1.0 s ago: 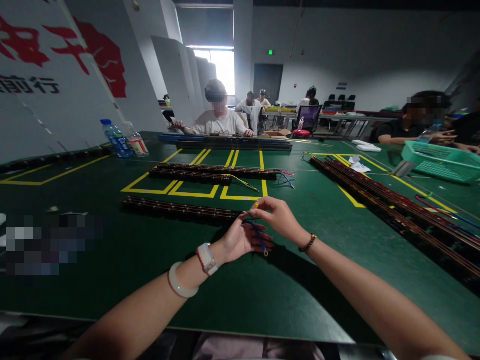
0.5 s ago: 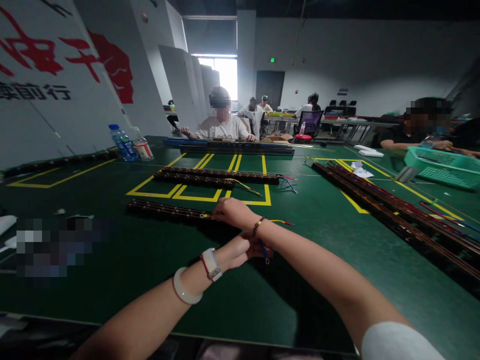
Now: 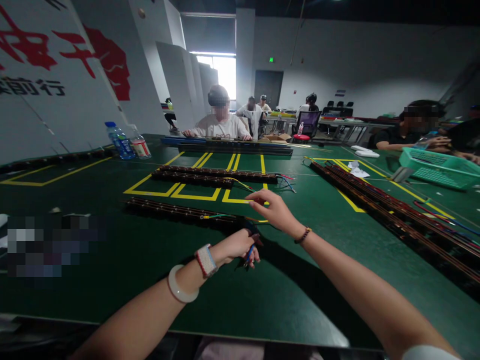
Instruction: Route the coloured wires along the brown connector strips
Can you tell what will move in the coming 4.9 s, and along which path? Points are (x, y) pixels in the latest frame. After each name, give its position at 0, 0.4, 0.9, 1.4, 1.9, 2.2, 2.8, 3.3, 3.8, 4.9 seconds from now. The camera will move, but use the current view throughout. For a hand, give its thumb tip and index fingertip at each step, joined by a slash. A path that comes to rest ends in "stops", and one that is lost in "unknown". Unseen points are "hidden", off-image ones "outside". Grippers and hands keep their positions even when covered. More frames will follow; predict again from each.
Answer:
left hand: (261, 236)/(261, 246) (257, 244)/(251, 245) (258, 226)/(244, 236) (246, 224)/(231, 223) (239, 220)/(228, 212) (224, 214)/(227, 211) (222, 215)/(222, 218) (220, 217)/(221, 218) (216, 218)/(218, 215) (189, 215)/(202, 207)
right hand: (251, 204)/(246, 202) (284, 222)/(277, 221) (280, 225)/(275, 223) (279, 227)/(273, 223) (276, 224)/(271, 216) (275, 218)/(270, 213) (276, 221)/(271, 221) (276, 222)/(270, 222) (275, 225)/(271, 224) (218, 221)/(220, 221)

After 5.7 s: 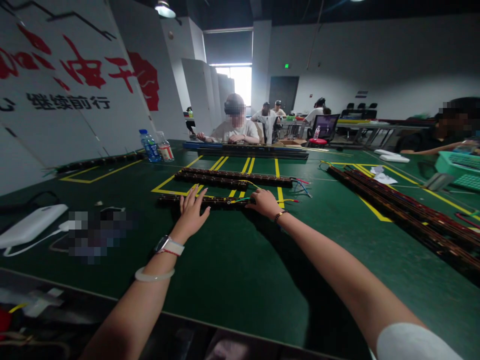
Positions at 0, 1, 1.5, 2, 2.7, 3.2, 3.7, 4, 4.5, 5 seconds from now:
short brown connector strip with coloured wires: (210, 202) (227, 184) stops
long brown connector strip with coloured wires: (405, 220) (405, 220) (424, 221) (406, 208) (264, 217) (233, 207) (236, 210) (238, 213) (212, 211) (213, 210)
left hand: (209, 207)/(206, 190) (209, 207)/(206, 193) (211, 209)/(208, 196) (212, 210)/(211, 199) (199, 200)/(191, 187) (197, 201)/(189, 190) (207, 204)/(203, 192) (215, 206)/(212, 194) (324, 268)/(313, 284) (323, 270)/(318, 307)
right hand: (246, 205)/(253, 200) (351, 195)/(363, 189) (393, 218)/(421, 224) (391, 211)/(403, 214) (249, 217)/(260, 210) (216, 208)/(222, 201) (352, 233)/(352, 212) (342, 229)/(355, 231) (288, 238)/(294, 239) (283, 246)/(285, 244)

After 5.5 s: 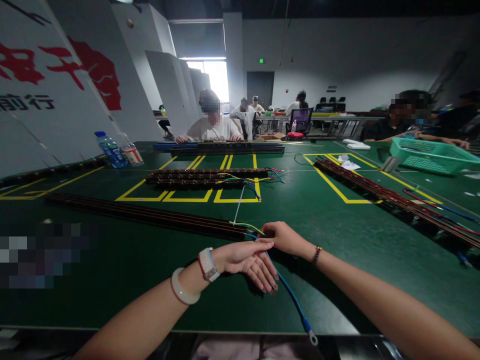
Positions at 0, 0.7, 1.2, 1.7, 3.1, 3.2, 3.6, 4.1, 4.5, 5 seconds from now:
left hand: (271, 242)/(276, 279) (259, 228)/(274, 247) (262, 232)/(272, 242) (265, 234)/(266, 246) (267, 243)/(253, 252) (271, 248)/(256, 256) (282, 286)/(266, 284) (265, 233)/(270, 245) (264, 232)/(268, 238) (263, 232)/(270, 237)
right hand: (259, 240)/(261, 239) (260, 236)/(264, 241) (264, 237)/(264, 239) (264, 221)/(267, 222) (278, 216)/(271, 214) (280, 212)/(274, 209) (258, 252)/(260, 218) (267, 237)/(264, 236) stops

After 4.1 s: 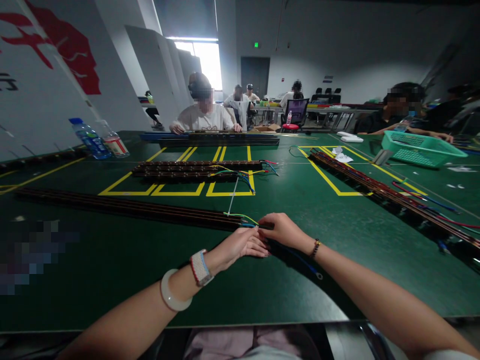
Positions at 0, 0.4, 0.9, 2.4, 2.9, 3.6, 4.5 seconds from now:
left hand: (259, 227)/(264, 239) (257, 226)/(261, 232) (257, 226)/(263, 231) (261, 227)/(259, 247) (258, 226)/(247, 240) (262, 227)/(264, 245) (255, 224)/(260, 226)
right hand: (261, 231)/(257, 230) (258, 236)/(259, 234) (259, 234)/(255, 233) (278, 209)/(273, 203) (270, 214)/(264, 210) (256, 223)/(258, 217) (260, 226)/(254, 221)

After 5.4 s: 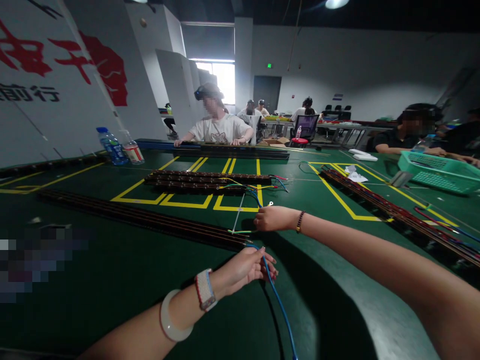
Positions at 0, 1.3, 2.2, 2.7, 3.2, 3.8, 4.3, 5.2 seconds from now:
long brown connector strip with coloured wires: (149, 219) (150, 222) (145, 225) (145, 220) (146, 222) (145, 223) (145, 222) (140, 226)
left hand: (265, 247)/(272, 261) (266, 252)/(262, 269) (280, 266)/(272, 283) (270, 249)/(279, 259) (267, 247)/(272, 247) (265, 248)/(270, 249) (267, 252)/(272, 254) (266, 251)/(272, 263)
right hand: (261, 225)/(264, 226) (289, 235)/(282, 232) (267, 259)/(265, 226) (268, 248)/(267, 240) (268, 248)/(270, 250) (270, 251)/(267, 237) (276, 235)/(266, 237) (273, 229)/(270, 219)

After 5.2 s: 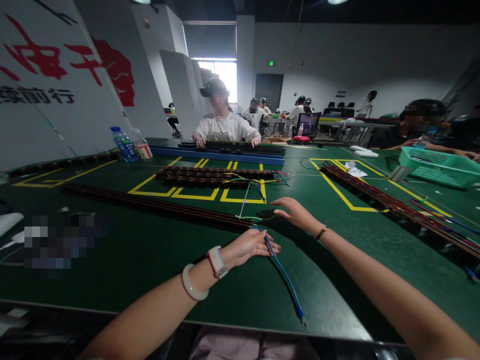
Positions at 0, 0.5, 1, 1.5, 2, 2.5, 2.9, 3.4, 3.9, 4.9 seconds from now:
long brown connector strip with coloured wires: (162, 207) (165, 206) (166, 206) (163, 207) (165, 207) (167, 203) (168, 196) (178, 188) (181, 185) (184, 180)
left hand: (267, 232)/(273, 241) (267, 235)/(259, 247) (275, 238)/(264, 253) (274, 232)/(276, 249) (266, 229)/(271, 230) (267, 227)/(272, 228) (268, 222)/(271, 231) (270, 216)/(271, 227) (270, 218)/(272, 226) (260, 208)/(259, 223)
right hand: (274, 214)/(271, 206) (283, 217)/(280, 216) (269, 231)/(269, 212) (270, 230)/(269, 226) (269, 234)/(267, 233) (273, 234)/(267, 231) (274, 214)/(267, 214) (269, 203)/(266, 205) (287, 210)/(282, 206) (266, 240)/(263, 207)

